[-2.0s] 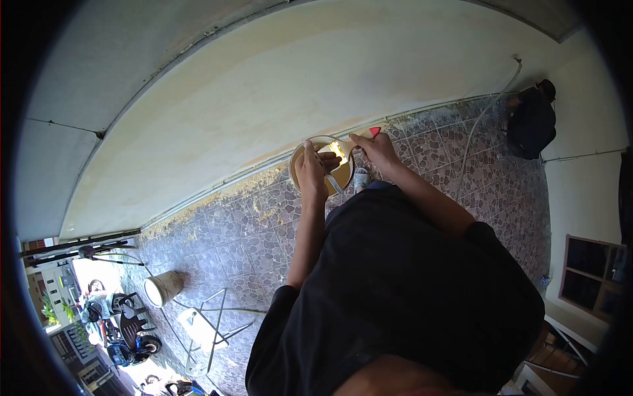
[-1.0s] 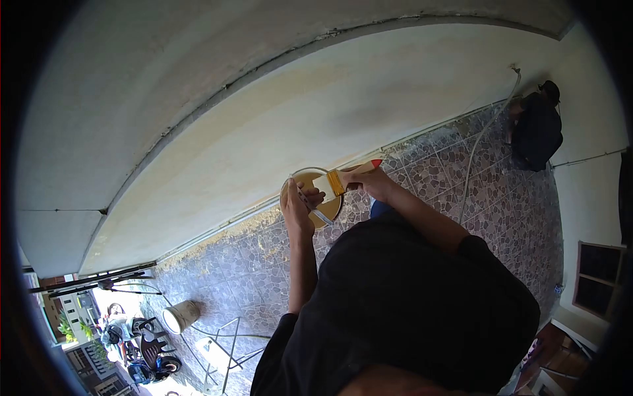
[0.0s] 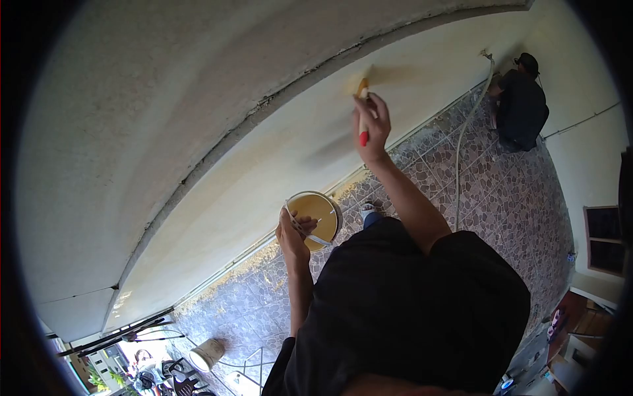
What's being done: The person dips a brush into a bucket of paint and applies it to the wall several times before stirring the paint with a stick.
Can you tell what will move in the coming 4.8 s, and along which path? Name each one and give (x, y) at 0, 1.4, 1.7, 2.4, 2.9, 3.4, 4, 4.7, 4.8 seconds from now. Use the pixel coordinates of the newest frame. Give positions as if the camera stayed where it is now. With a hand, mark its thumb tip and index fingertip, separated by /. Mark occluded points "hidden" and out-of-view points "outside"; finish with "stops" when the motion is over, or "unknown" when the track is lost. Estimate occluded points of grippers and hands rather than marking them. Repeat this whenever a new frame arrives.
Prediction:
bucket of yellow paint: (312, 221) (289, 250) (288, 252) (292, 249) (295, 251) (294, 253) (293, 256) (291, 265) (290, 268)
paintbrush with red-tipped handle: (363, 103) (333, 135) (364, 92) (340, 123) (351, 118) (363, 110) (358, 107) (351, 120) (299, 161)
left hand: (281, 211)/(296, 211) (258, 246)/(272, 243) stops
right hand: (356, 110)/(356, 95) (330, 145)/(325, 133) (360, 97)/(357, 86) (339, 124)/(331, 118) (350, 119)/(343, 113) (362, 116)/(356, 108) (347, 115)/(341, 106) (349, 127)/(343, 120) (303, 168)/(294, 166)

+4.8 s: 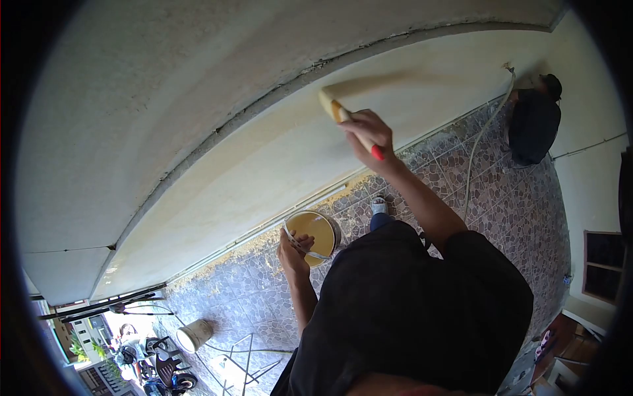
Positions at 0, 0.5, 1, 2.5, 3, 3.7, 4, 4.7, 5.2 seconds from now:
bucket of yellow paint: (311, 239) (298, 242) (301, 241) (309, 233) stops
paintbrush with red-tipped handle: (348, 122) (344, 121) (360, 115) (406, 48) (389, 70) (382, 57) (363, 61) (344, 88) (325, 85)
right hand: (349, 129)/(344, 125) (344, 127)/(339, 120) (360, 121)/(355, 113) (410, 53)/(406, 47) (395, 74)/(389, 69) (382, 64)/(377, 60) (367, 66)/(365, 61) (347, 94)/(344, 87) (328, 89)/(325, 83)

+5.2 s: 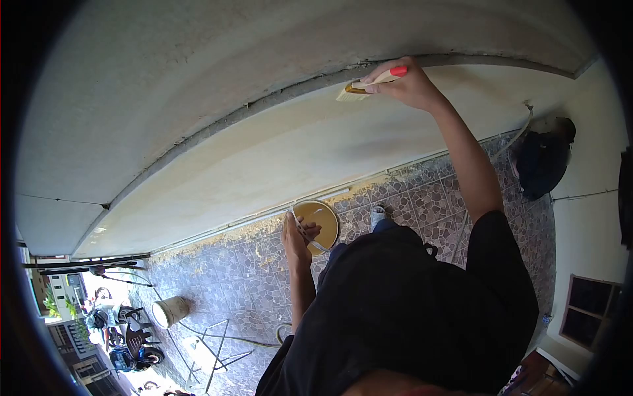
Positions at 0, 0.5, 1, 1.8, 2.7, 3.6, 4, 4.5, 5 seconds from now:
bucket of yellow paint: (314, 228) (312, 227) (309, 230) (302, 232) (301, 237) (298, 237) (300, 235) (309, 228) (340, 210)
paintbrush with red-tipped handle: (370, 84) (364, 81) (364, 81) (329, 89) (306, 100) (275, 115) (290, 121) (410, 169) (435, 165)
left hand: (287, 215)/(301, 217) (284, 215)/(298, 216) (282, 220)/(298, 220) (280, 220)/(296, 220) (279, 224)/(295, 224) (276, 225)/(292, 224) (279, 222)/(294, 223) (290, 211)/(303, 215) (318, 192)/(328, 198)
right hand: (372, 88)/(370, 82) (367, 85)/(364, 79) (364, 89)/(361, 81) (333, 90)/(328, 85) (310, 104)/(305, 99) (282, 118)/(277, 116) (295, 125)/(292, 120) (424, 163)/(420, 165) (450, 173)/(444, 171)

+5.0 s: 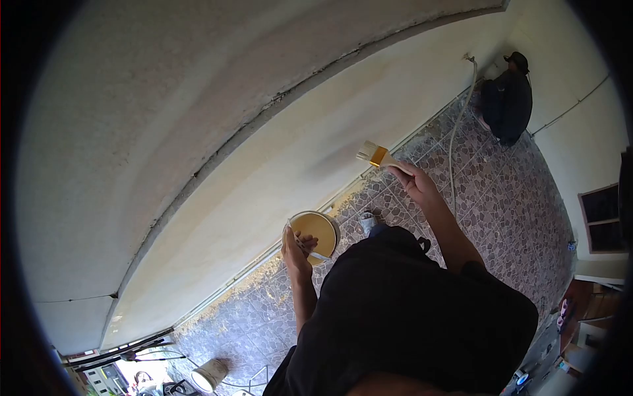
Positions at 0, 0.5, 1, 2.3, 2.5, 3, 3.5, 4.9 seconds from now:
bucket of yellow paint: (312, 238) (325, 222) (338, 205) (367, 202) (366, 195) (371, 184) (371, 194) (378, 197)
paintbrush with red-tipped handle: (388, 160) (392, 130) (392, 128) (384, 84) (371, 106) (442, 63) (373, 100) (372, 97)
left hand: (285, 229)/(299, 231) (303, 207)/(314, 212) (312, 195)/(323, 200) (344, 186)/(352, 190) (346, 180)/(352, 187) (348, 172)/(356, 179) (353, 176)/(358, 184) (358, 181)/(365, 187)
right hand: (405, 162)/(399, 162) (413, 136)/(402, 140) (399, 139)/(391, 138) (381, 94)/(382, 84) (382, 111)/(376, 105) (445, 66)/(439, 63) (382, 106)/(376, 104) (389, 103)/(382, 97)

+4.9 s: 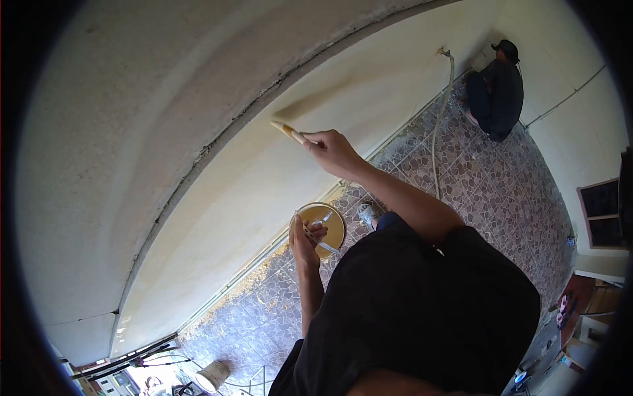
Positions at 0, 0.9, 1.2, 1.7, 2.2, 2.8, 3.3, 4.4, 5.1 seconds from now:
bucket of yellow paint: (318, 231) (315, 239) (318, 237) (318, 236) (315, 236) (300, 253) (282, 278) (309, 335) (325, 378)
paintbrush with red-tipped handle: (295, 135) (368, 69) (308, 137) (352, 85) (370, 76) (325, 209) (302, 263) (327, 314) (328, 363)
left hand: (294, 218)/(307, 220) (290, 231)/(302, 232) (293, 226)/(306, 229) (293, 228)/(306, 229) (291, 231)/(304, 232) (278, 243)/(295, 242) (264, 265)/(285, 265) (292, 334)/(304, 327) (310, 379)/(317, 372)
right hand: (313, 139)/(308, 131) (365, 79)/(364, 75) (323, 140)/(318, 128) (349, 96)/(349, 84) (367, 86)/(368, 80) (329, 206)/(337, 210) (304, 262)/(307, 256) (329, 315)/(328, 309) (334, 364)/(334, 358)

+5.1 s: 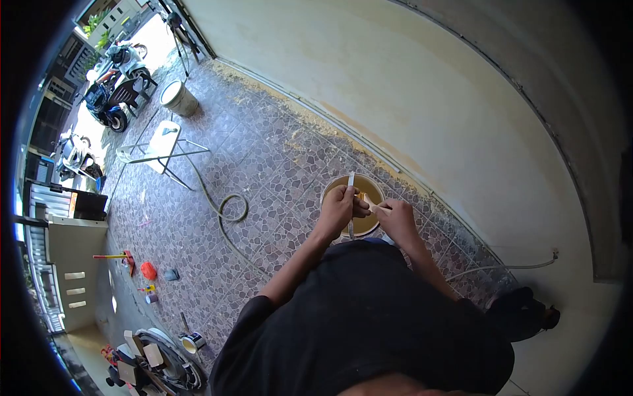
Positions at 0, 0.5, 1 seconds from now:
bucket of yellow paint: (353, 205) (256, 189) (224, 138)
paintbrush with red-tipped handle: (371, 204) (287, 196) (240, 140)
left hand: (350, 185)/(359, 193) (261, 170)/(270, 172) (218, 129)/(226, 130)
right hand: (376, 210)/(379, 209) (291, 193)/(294, 195) (242, 142)/(232, 142)

